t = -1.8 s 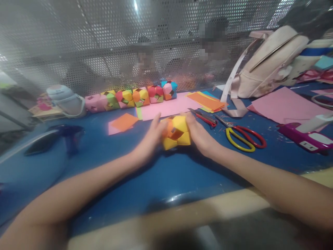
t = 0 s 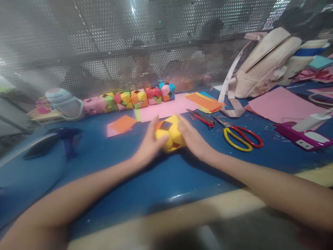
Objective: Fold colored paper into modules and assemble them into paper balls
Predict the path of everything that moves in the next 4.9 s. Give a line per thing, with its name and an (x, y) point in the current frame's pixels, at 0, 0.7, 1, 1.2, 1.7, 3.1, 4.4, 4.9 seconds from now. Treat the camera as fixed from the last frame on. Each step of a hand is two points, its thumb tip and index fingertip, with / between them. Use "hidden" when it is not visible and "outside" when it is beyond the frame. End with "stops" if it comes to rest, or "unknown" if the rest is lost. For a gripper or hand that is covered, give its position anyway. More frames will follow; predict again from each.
left hand: (170, 135)/(160, 116) (165, 134)/(163, 119) (162, 130)/(164, 119) stops
right hand: (177, 120)/(172, 112) (174, 140)/(170, 116) (174, 139)/(170, 118) (174, 139)/(170, 116) (173, 141)/(169, 116) (172, 141)/(172, 116) (170, 133)/(170, 120) (170, 134)/(171, 118)

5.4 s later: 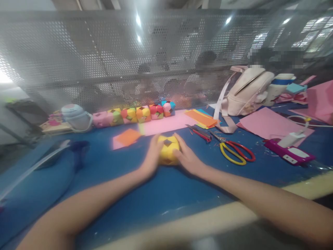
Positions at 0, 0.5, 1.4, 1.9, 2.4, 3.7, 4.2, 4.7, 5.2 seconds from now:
yellow modular paper ball: (168, 150) (169, 151) (170, 154) (191, 104) (184, 108) (180, 108) stops
left hand: (162, 141)/(160, 134) (162, 140)/(161, 135) (159, 146)/(160, 137) (159, 141)/(162, 140) (160, 144)/(164, 143) (157, 159)/(161, 155) (146, 166)/(150, 162) (134, 147)/(132, 143) (115, 148)/(119, 148)
right hand: (173, 149)/(173, 134) (173, 149)/(173, 134) (171, 162)/(170, 139) (191, 108)/(193, 93) (185, 110)/(183, 102) unknown

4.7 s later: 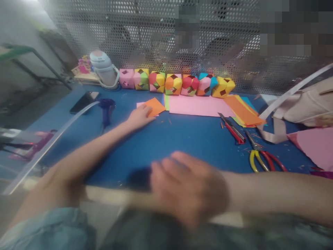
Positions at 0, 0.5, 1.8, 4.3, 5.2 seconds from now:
small orange and pink paper squares: (152, 108) (147, 109) (150, 99) stops
dark blue hot glue gun: (107, 108) (107, 108) (107, 108) (108, 103) (117, 99)
left hand: (155, 117)/(153, 112) (136, 112)/(140, 113) (140, 102)/(145, 102) (114, 112)/(113, 113) unknown

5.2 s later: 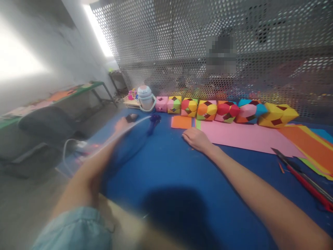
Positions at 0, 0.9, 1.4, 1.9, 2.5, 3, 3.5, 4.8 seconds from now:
black smartphone: hidden hidden hidden (135, 148) (137, 149) (124, 125) (127, 120) (134, 156)
right hand: (183, 135)/(184, 137) (183, 135)/(184, 138) (172, 138)/(171, 141) (131, 157)/(135, 147) (154, 135)/(148, 141) (159, 142)/(155, 149) (160, 144)/(156, 151) (158, 146)/(155, 151)

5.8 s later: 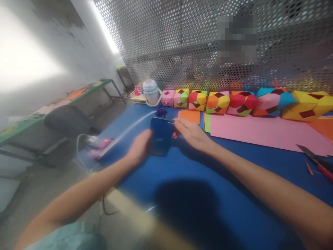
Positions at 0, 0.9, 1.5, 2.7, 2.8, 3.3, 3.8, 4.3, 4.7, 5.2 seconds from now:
black smartphone: (161, 136) (150, 143) (163, 134) (170, 129) stops
right hand: (173, 122)/(172, 129) (164, 155)/(154, 147) (169, 154)/(165, 134) (176, 137)/(173, 134) (175, 137)/(173, 134) (170, 139)/(173, 134) (175, 135)/(172, 134) (174, 138)/(172, 134) (173, 140)/(172, 134) (176, 136)/(173, 132)

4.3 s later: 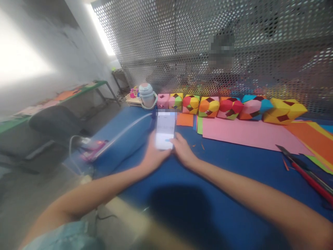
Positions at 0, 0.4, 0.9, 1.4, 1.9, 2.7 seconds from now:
black smartphone: (165, 131) (166, 131) (166, 131) (166, 132) (180, 123) (185, 127)
left hand: (172, 149)/(160, 129) (171, 150)/(161, 130) (173, 150)/(161, 129) (173, 150)/(162, 132) (173, 123)/(180, 122) (178, 127)/(183, 126)
right hand: (169, 139)/(167, 136) (168, 141)/(167, 136) (171, 138)/(168, 134) (173, 135)/(170, 135) (190, 120)/(182, 126) (190, 121)/(185, 118)

